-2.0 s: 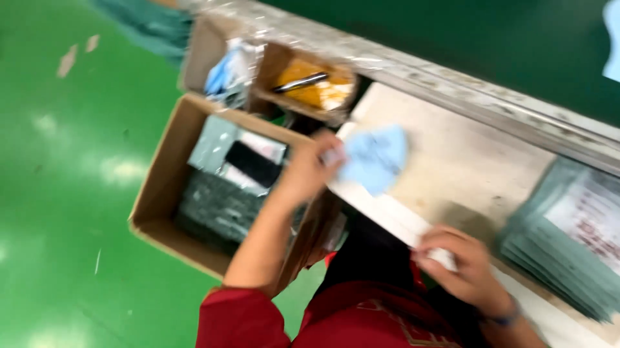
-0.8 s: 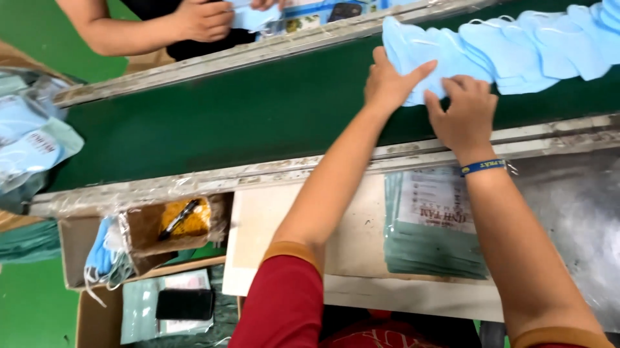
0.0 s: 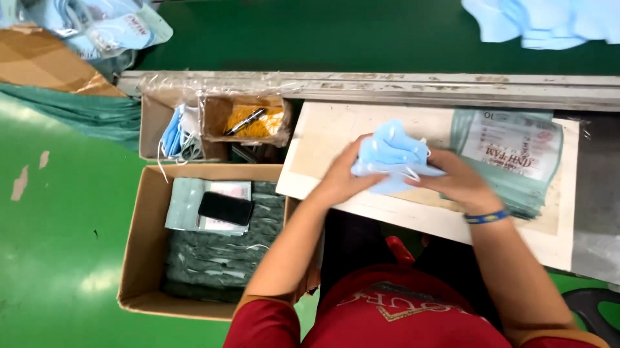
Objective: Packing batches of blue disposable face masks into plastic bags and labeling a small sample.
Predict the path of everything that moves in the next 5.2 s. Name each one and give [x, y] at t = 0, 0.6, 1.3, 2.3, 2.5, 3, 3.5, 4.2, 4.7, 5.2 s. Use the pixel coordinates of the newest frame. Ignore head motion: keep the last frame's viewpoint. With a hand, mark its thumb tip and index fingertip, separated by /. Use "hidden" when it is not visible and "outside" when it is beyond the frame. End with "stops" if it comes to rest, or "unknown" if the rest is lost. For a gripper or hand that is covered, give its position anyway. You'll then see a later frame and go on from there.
batch of blue face masks: [393, 157] [379, 183] [385, 186] [462, 236] [464, 234] [457, 171] [463, 147] [484, 219] [488, 228] [469, 264]
printed plastic mask bag: [509, 150] [509, 150] [509, 150] [492, 140] [493, 138] [513, 161] [521, 140] [478, 216] [489, 222] [474, 259]
left hand: [387, 181]/[379, 138] [382, 208]/[374, 162] [377, 187]/[376, 162] [449, 231]/[459, 209] [451, 229]/[458, 209] [444, 174]/[451, 163] [446, 156]/[448, 146] [462, 237]/[466, 231] [468, 221]/[467, 183] [463, 230]/[453, 222]
right hand: [409, 177]/[407, 156] [388, 196]/[396, 171] [384, 195]/[386, 179] [478, 184]/[483, 181] [491, 165]/[496, 157] [505, 157]/[490, 147] [447, 179]/[457, 144] [472, 231]/[473, 187] [487, 216]/[483, 205] [514, 244]/[514, 235]

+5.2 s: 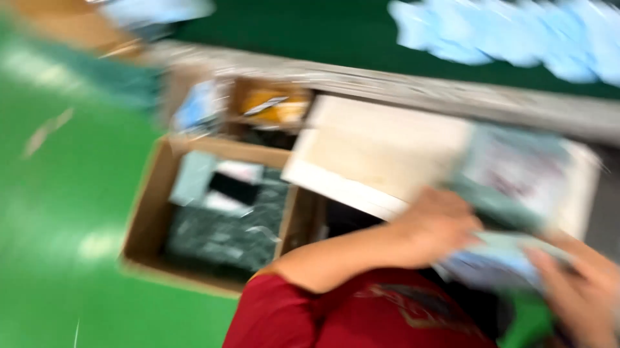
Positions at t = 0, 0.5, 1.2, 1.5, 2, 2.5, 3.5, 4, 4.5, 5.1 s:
batch of blue face masks: [492, 265] [442, 264] [195, 10] [195, 10] hidden hidden hidden hidden hidden hidden
printed plastic mask bag: [498, 261] [450, 258] outside outside hidden hidden hidden hidden hidden hidden
batch of blue face masks: [446, 29] [446, 29] [446, 29] [461, 18] [409, 120] [381, 182] [436, 242] [461, 258] [468, 176] [466, 249]
printed plastic mask bag: [513, 174] [513, 174] [513, 174] [513, 174] [513, 174] [513, 174] [503, 175] [522, 182] [540, 188] [452, 256]
left hand: [471, 246]/[462, 236] [444, 237]/[438, 229] [357, 36]/[334, 45] [440, 33]/[412, 9] [387, 145]/[396, 103] [383, 204]/[377, 160] [421, 238]/[427, 222] [453, 254]/[460, 240] [460, 186]/[462, 178] [449, 257]/[456, 252]
right hand: [518, 269]/[519, 260] [521, 237]/[518, 231] [450, 62]/[461, 47] [431, 60]/[443, 46] [432, 165]/[432, 125] [385, 204]/[388, 166] [487, 217]/[488, 210] [504, 197]/[497, 182] [470, 199]/[485, 171] [451, 247]/[457, 212]

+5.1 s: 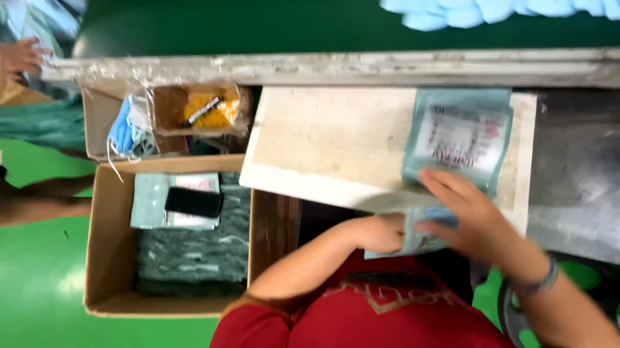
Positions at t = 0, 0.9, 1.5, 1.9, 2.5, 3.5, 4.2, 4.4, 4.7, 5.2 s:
batch of blue face masks: [431, 228] [443, 240] [443, 223] [457, 218] [245, 39] [144, 88] stops
printed plastic mask bag: [421, 232] [445, 233] [446, 213] [460, 212] [235, 36] [139, 87] stops
batch of blue face masks: [436, 11] [436, 11] [436, 11] [436, 11] [436, 11] outside [350, 171] [357, 164] [358, 169] [375, 179]
left hand: [422, 227]/[428, 219] [415, 211]/[405, 206] [423, 201]/[411, 196] [430, 207]/[416, 201] [185, 89]/[203, 90] [339, 27]/outside [348, 185]/[339, 147] [342, 176]/[343, 150] [345, 184]/[348, 159] [348, 204]/[357, 163]
right hand: [418, 226]/[415, 190] [477, 208]/[475, 198] [477, 194]/[474, 185] [501, 162]/[494, 162] unknown

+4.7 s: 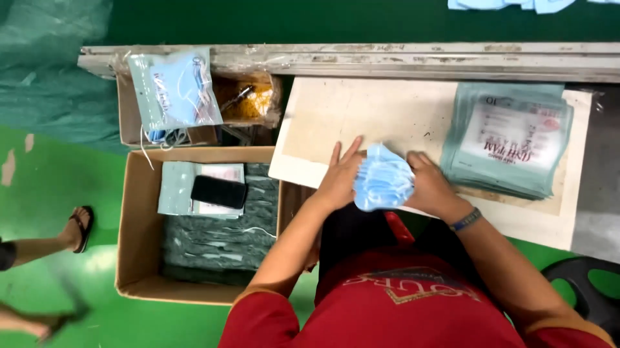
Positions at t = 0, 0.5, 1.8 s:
batch of blue face masks: [384, 178] [409, 188] [467, 233]
left hand: [370, 193]/[373, 168] [378, 215]/[385, 173] [453, 233]/[467, 212]
right hand: [392, 200]/[391, 179] [396, 220]/[393, 195] [490, 168]/[478, 157]

